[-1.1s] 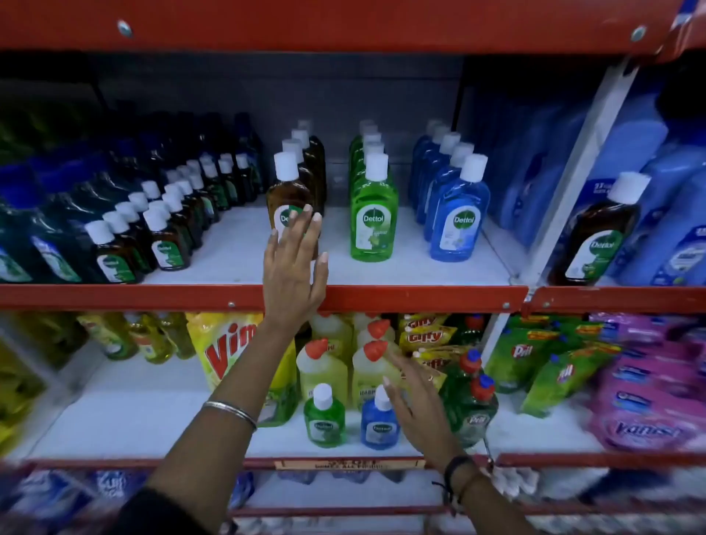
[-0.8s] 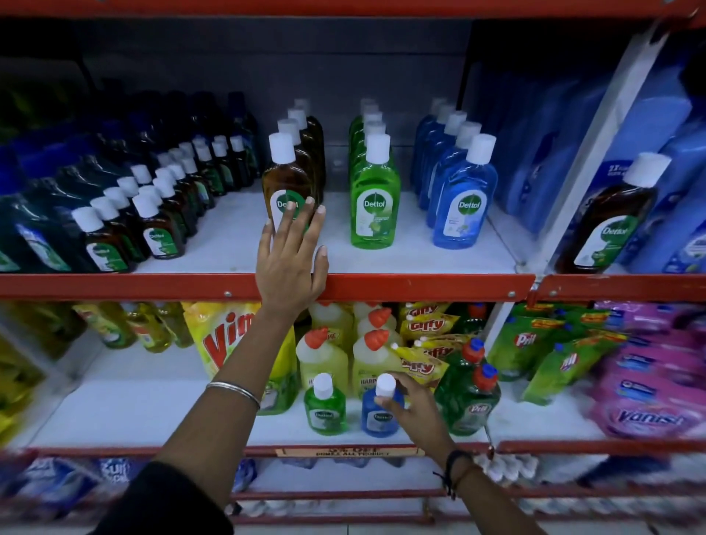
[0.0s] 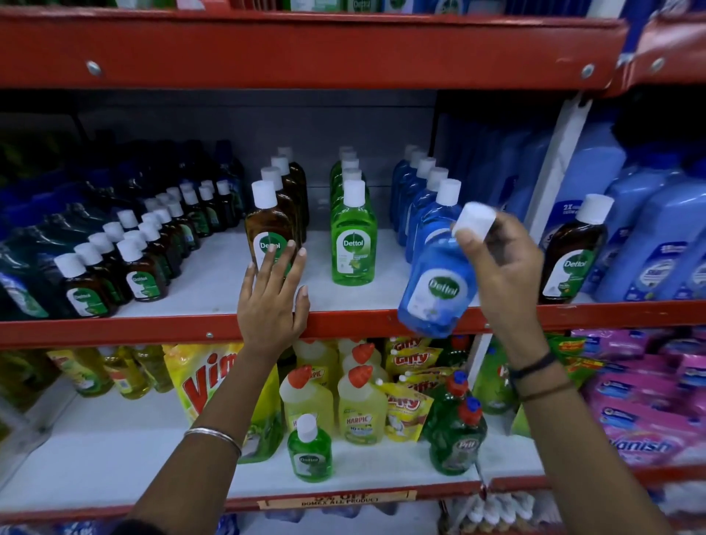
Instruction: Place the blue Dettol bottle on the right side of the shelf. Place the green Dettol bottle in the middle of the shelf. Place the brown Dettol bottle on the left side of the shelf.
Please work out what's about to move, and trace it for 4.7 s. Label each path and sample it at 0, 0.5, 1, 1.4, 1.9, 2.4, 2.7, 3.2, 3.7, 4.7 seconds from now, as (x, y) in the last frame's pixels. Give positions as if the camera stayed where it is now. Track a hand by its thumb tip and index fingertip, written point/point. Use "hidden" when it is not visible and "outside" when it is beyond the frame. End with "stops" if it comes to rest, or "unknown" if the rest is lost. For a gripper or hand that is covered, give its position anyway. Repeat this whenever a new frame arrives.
blue Dettol bottle: (443, 278) (450, 257) stops
green Dettol bottle: (310, 451) (310, 451) (310, 451) (310, 451) (312, 441) (341, 323) (358, 245) (352, 258) stops
left hand: (301, 283)/(298, 248) (301, 283)/(296, 247) (297, 285)/(289, 248) (276, 289)/(267, 255) (276, 290)/(270, 255) (275, 293)/(269, 258) stops
right hand: (462, 229)/(469, 209) (454, 213)/(458, 201) (454, 235)/(481, 208) (330, 391)/(333, 365) (307, 432)/(313, 409) (343, 282)/(354, 255) (358, 197)/(369, 181) (346, 221)/(357, 201) (580, 203)/(592, 190) (576, 179)/(626, 178)

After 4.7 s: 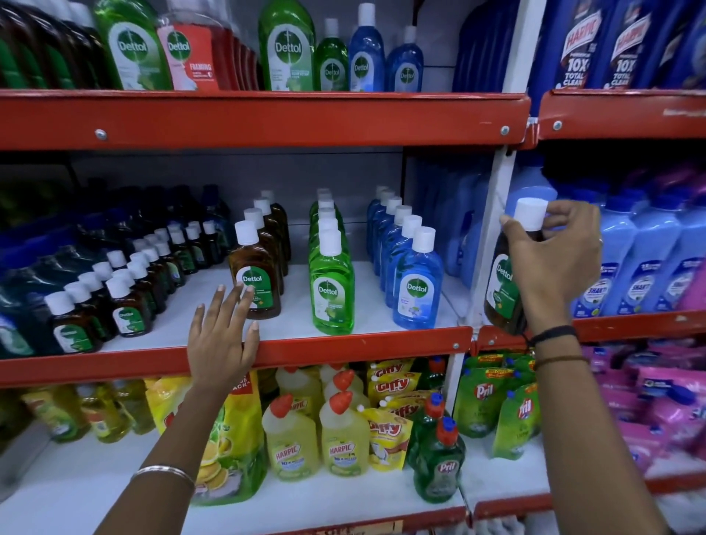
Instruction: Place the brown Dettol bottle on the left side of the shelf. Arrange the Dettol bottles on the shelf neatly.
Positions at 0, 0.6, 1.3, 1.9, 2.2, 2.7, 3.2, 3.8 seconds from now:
brown Dettol bottle: (513, 272) (255, 282) (248, 293) stops
left hand: (253, 322)/(248, 293) (212, 322)/(210, 292) (215, 307)/(213, 279) (194, 299)/(217, 278) (192, 301)/(216, 278) (285, 292)/(295, 266) (297, 284)/(306, 265) (397, 266)/(388, 257)
right hand: (507, 214)/(547, 212) (240, 235)/(266, 223) (250, 283)/(283, 266) (259, 280)/(262, 274) (262, 280)/(262, 276) (347, 294)/(370, 274) (359, 278)/(352, 264) (448, 284)/(452, 265)

